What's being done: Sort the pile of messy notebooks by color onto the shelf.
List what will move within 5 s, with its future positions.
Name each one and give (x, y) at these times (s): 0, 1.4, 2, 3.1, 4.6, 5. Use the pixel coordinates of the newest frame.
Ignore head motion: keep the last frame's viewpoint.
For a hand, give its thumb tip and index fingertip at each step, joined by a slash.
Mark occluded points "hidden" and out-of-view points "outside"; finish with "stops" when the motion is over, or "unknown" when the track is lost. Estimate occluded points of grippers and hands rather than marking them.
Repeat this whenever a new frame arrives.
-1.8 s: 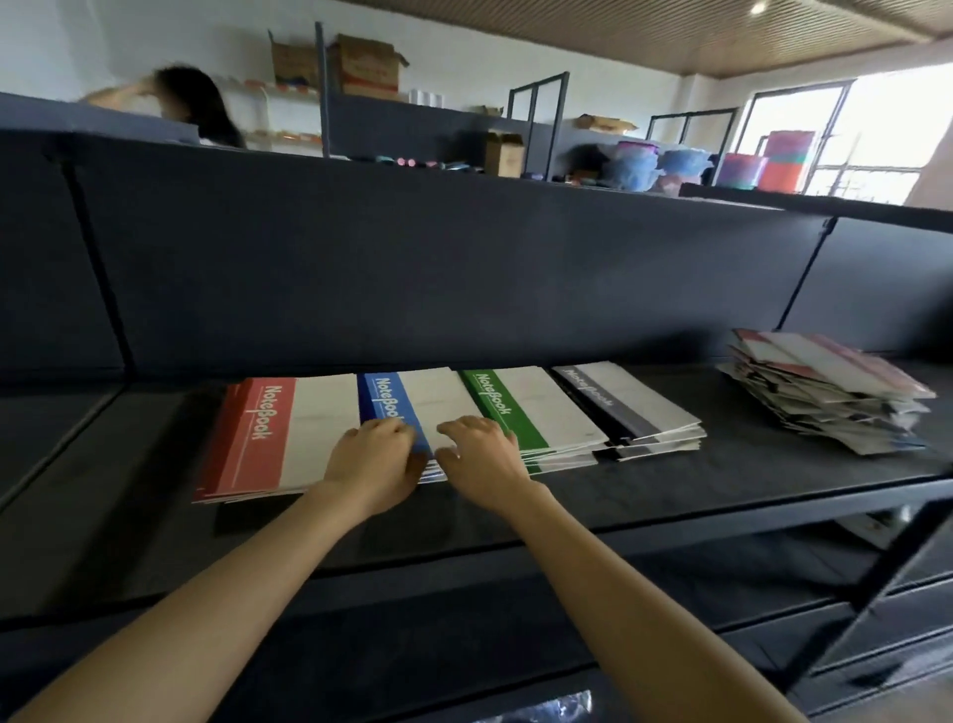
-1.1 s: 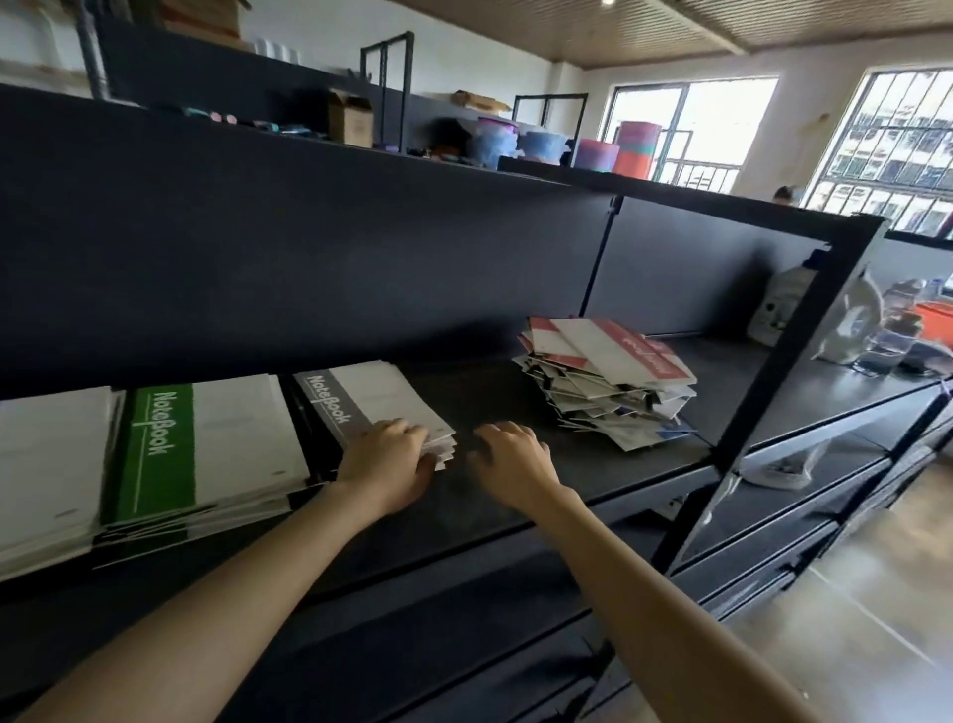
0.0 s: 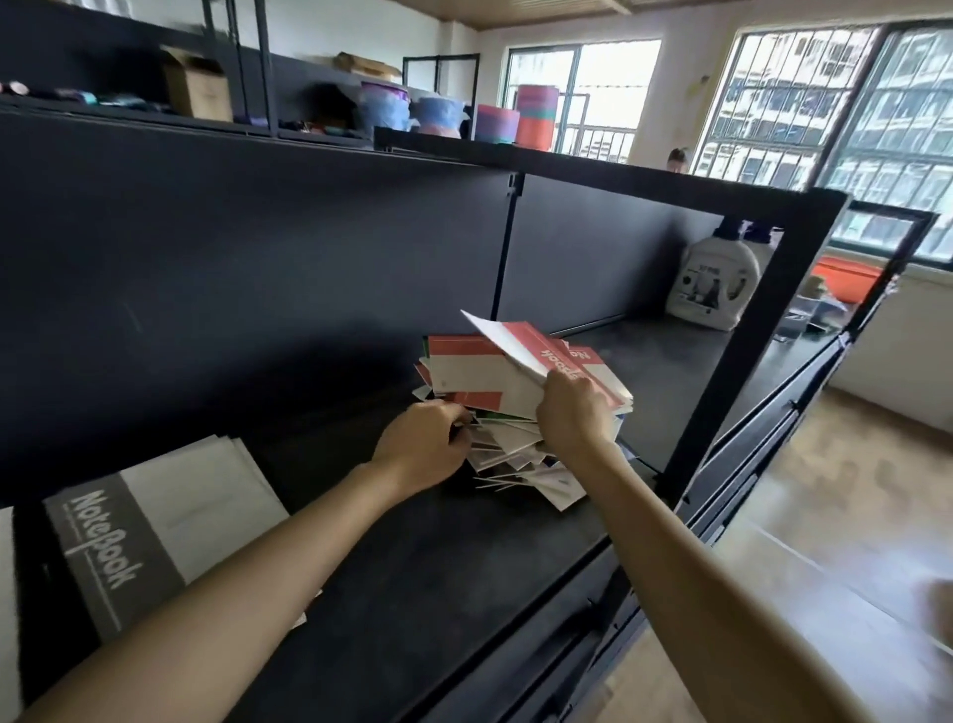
red and white notebook: (533, 352) outside hidden hidden hidden hidden
red and white notebook: (479, 370) (479, 370) (479, 370) (479, 370) (496, 357) (502, 354)
left hand: (466, 422)/(473, 419) outside unknown
right hand: (563, 397)/(554, 387) (4, 702)/outside unknown

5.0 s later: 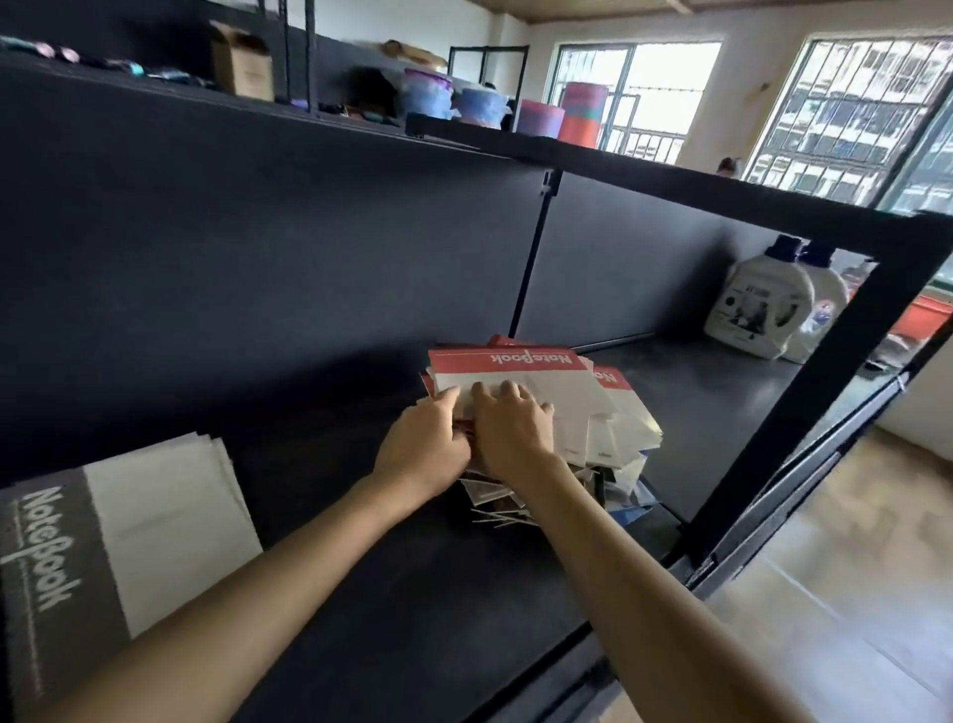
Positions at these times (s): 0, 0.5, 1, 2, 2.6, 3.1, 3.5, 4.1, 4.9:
red and white notebook: (515, 379) (519, 381) (511, 490) hidden hidden hidden hidden hidden hidden
left hand: (451, 421)/(462, 379) (488, 420)/(478, 378) (459, 535)/(467, 516) unknown
right hand: (472, 424)/(476, 383) (500, 403)/(497, 399) (575, 528)/(538, 520) unknown

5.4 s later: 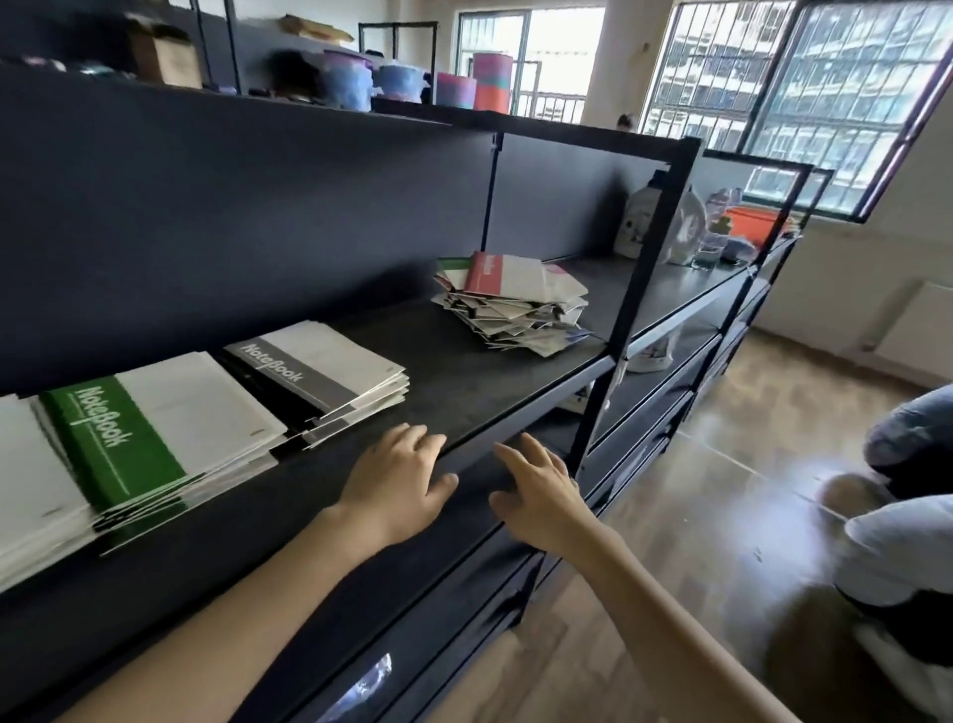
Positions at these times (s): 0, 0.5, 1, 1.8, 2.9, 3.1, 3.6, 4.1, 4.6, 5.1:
red and white notebook: (509, 277) (509, 277) (507, 275) (516, 282) (173, 393) outside outside outside stops
left hand: (457, 464)/(446, 419) (498, 334)/(489, 307) (498, 307)/(475, 279) (496, 296)/(502, 280) (168, 477)/(142, 434) outside outside outside (311, 378)/(305, 358) (433, 333)/(419, 314)
right hand: (489, 489)/(491, 433) (522, 367)/(519, 334) (518, 304)/(527, 302) (525, 306)/(520, 299) (217, 500)/(198, 473) outside outside outside (326, 379)/(323, 358) (454, 305)/(453, 284)

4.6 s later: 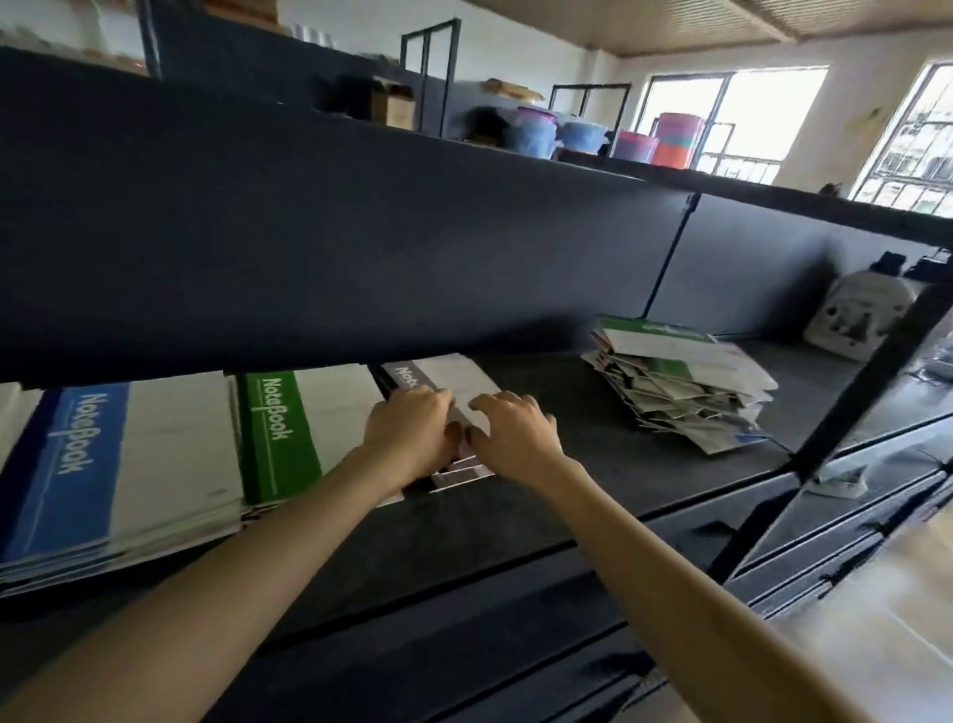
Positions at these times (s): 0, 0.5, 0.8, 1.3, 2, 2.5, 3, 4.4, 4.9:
green and white notebook: (677, 346) (677, 346) (672, 345) (656, 348) (641, 358) (645, 374) (491, 354) (258, 432) (258, 432)
left hand: (455, 419)/(453, 396) (584, 396)/(572, 373) (578, 388)/(565, 372) (598, 389)/(586, 376) (600, 357)/(619, 371) (633, 389)/(628, 382) (480, 381)/(486, 352) (558, 418)/(546, 392) (639, 404)/(629, 389)
right hand: (470, 424)/(469, 399) (612, 370)/(615, 347) (617, 338)/(617, 335) (619, 354)/(626, 346) (699, 381)/(684, 386) (697, 414)/(687, 397) (533, 418)/(511, 404) (568, 408)/(562, 386) (655, 380)/(664, 371)

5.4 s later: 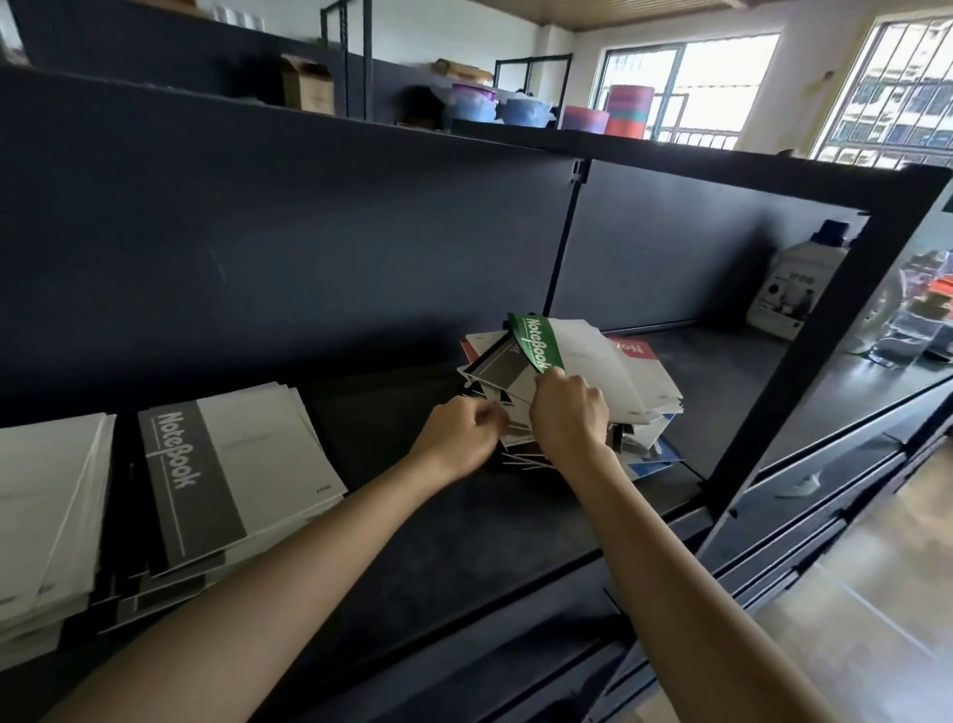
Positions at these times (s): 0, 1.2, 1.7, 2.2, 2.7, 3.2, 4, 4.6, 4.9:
green and white notebook: (578, 365) (398, 421) (114, 458) (30, 503) (41, 497) (6, 508) stops
gray and white notebook: hidden (587, 362) (587, 362) (587, 362) (587, 362) (587, 362) (580, 365) (578, 359) (518, 370)
left hand: (503, 406)/(511, 420) (340, 502)/(346, 458) outside outside outside (79, 581)/(43, 551) (525, 404)/(511, 378) (572, 367)/(587, 390) (508, 349)/(522, 356)
right hand: (549, 386)/(550, 384) (388, 524)/(413, 467) (44, 602)/(72, 521) outside outside (164, 565)/(156, 494) (556, 414)/(570, 386) (588, 400)/(579, 387) (517, 405)/(498, 381)

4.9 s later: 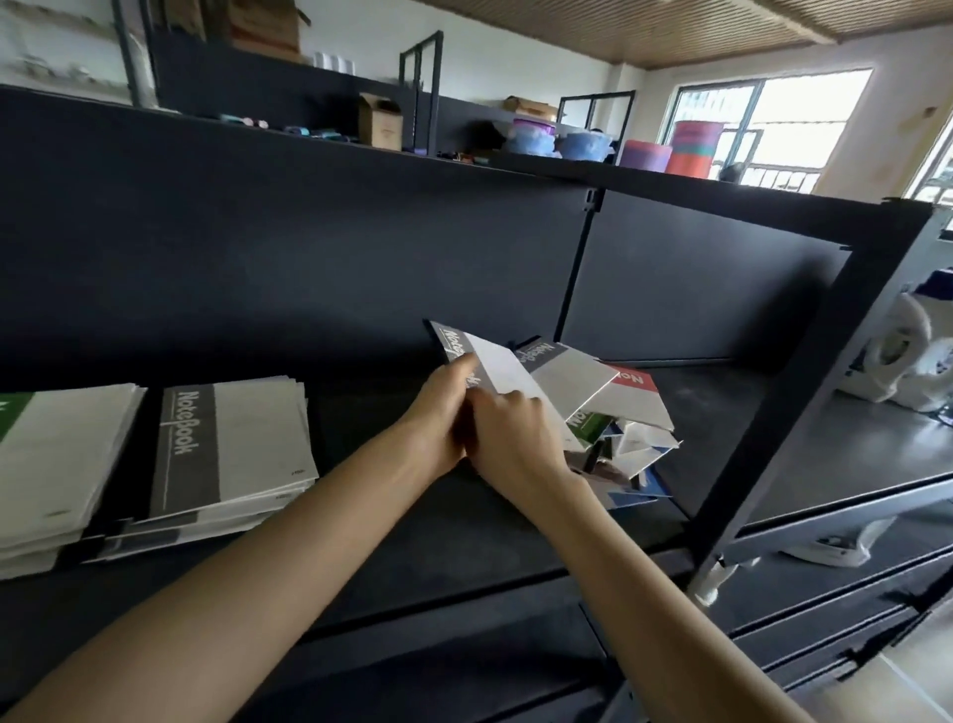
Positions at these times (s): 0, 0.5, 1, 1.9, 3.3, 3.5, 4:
gray and white notebook: (499, 385) (278, 381) (245, 442) (233, 441) (233, 441) (233, 441) hidden
gray and white notebook: (566, 373) (566, 373) (566, 373) (542, 381) (434, 407) (375, 400) (260, 441)
left hand: (478, 360)/(498, 369) (208, 414)/(199, 360) (219, 493)/(214, 467) (448, 459)/(452, 406) (366, 434)/(352, 404) (280, 432)/(284, 384) (217, 500)/(225, 467)
right hand: (478, 414)/(467, 390) (302, 440)/(310, 401) (264, 509)/(260, 466) (522, 410)/(531, 402) (418, 494)/(416, 458) (352, 482)/(362, 447) (261, 510)/(263, 479)

